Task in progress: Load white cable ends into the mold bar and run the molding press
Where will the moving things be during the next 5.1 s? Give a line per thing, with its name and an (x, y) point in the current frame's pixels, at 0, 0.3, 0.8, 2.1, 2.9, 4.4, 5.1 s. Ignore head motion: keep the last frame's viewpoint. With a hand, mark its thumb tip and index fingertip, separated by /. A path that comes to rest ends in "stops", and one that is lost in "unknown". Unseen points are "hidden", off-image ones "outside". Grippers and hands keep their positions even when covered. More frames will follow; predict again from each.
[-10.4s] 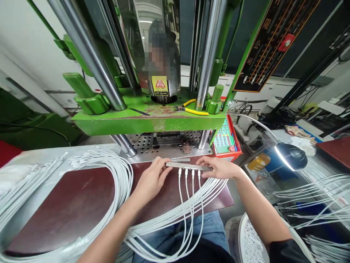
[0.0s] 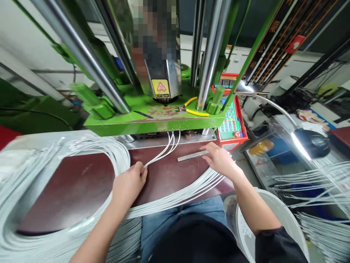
metal mold bar: (193, 156) (196, 155) (196, 155) (196, 155) (196, 155) (193, 156) (213, 164)
set of four white cables: hidden hidden hidden (213, 185) (224, 195) (198, 194) (202, 199)
left hand: (144, 168)/(141, 173) (168, 196)/(162, 191) (169, 197)/(168, 196) (210, 202)/(209, 216) (227, 188)/(229, 195) (200, 175)/(203, 178) (212, 178)/(210, 188)
right hand: (206, 157)/(201, 151) (202, 241)/(195, 228) (193, 252)/(188, 239) (214, 169)/(201, 175) (222, 165)/(208, 166) (193, 160)/(194, 152) (205, 157)/(201, 158)

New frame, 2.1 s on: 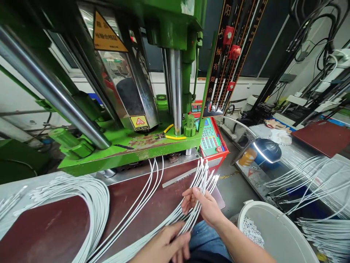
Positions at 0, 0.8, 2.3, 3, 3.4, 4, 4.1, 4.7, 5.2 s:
metal mold bar: (179, 178) (179, 178) (177, 178) (196, 183) (193, 185) (192, 186) (192, 186) (192, 186) (194, 183)
set of four white cables: (196, 205) (207, 213) (183, 219) (187, 223) (187, 225) (187, 227) (189, 226) (186, 228) (186, 224)
left hand: (193, 224)/(196, 242) (209, 204)/(213, 212) (183, 198)/(188, 200) (195, 198)/(195, 210) (200, 200)/(197, 211) (199, 200)/(198, 212) (197, 199)/(198, 210) (193, 197)/(196, 206) (180, 198)/(183, 202)
right hand: (194, 188)/(183, 197) (200, 182)/(189, 186) (177, 182)/(178, 174) (187, 177)/(185, 179) (186, 179)/(181, 177) (185, 181)/(179, 179) (186, 180)/(180, 179) (185, 181)/(179, 180) (187, 178)/(182, 177)

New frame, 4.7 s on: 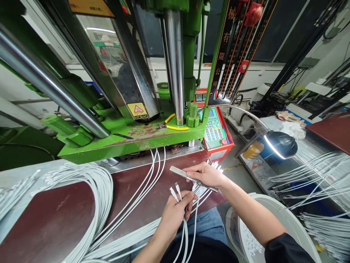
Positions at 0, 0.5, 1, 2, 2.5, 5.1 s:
metal mold bar: (193, 179) (196, 176) (193, 180) (194, 178) (191, 179) (183, 171)
set of four white cables: (147, 183) (147, 183) (147, 183) (147, 183) (147, 183) (155, 183)
set of four white cables: (186, 221) (186, 218) (184, 219) (184, 215) (183, 213) (189, 209)
left hand: (194, 191)/(197, 199) (180, 191)/(184, 194) (188, 192)/(192, 199) (181, 193)/(183, 197) (180, 189)/(180, 199) (155, 174)/(164, 175)

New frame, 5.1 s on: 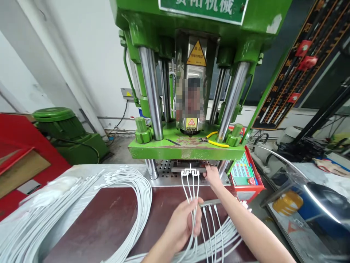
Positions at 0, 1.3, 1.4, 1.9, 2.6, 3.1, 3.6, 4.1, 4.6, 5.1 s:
metal mold bar: hidden (199, 210) (200, 211) (205, 215) (222, 210) (235, 209) (234, 209) (233, 212) stops
set of four white cables: (192, 205) (207, 260) (209, 262) outside (224, 257) (239, 253) (235, 247) (233, 250) stops
white plastic sprue: (190, 172) (207, 221) (207, 221) (214, 227) outside hidden hidden hidden hidden hidden
left hand: (197, 195)/(202, 199) (194, 201)/(199, 207) (196, 202)/(200, 209) (206, 206)/(209, 215) (212, 200)/(217, 205) (235, 206)/(238, 211) (233, 220)/(243, 234) (234, 224)/(239, 240) stops

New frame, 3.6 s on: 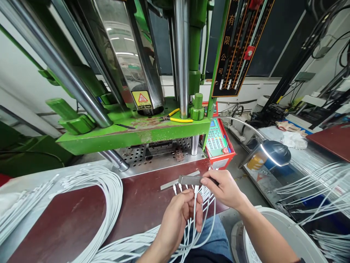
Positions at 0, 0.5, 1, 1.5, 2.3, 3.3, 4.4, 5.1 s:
left hand: (193, 191)/(201, 200) (194, 194)/(197, 206) stops

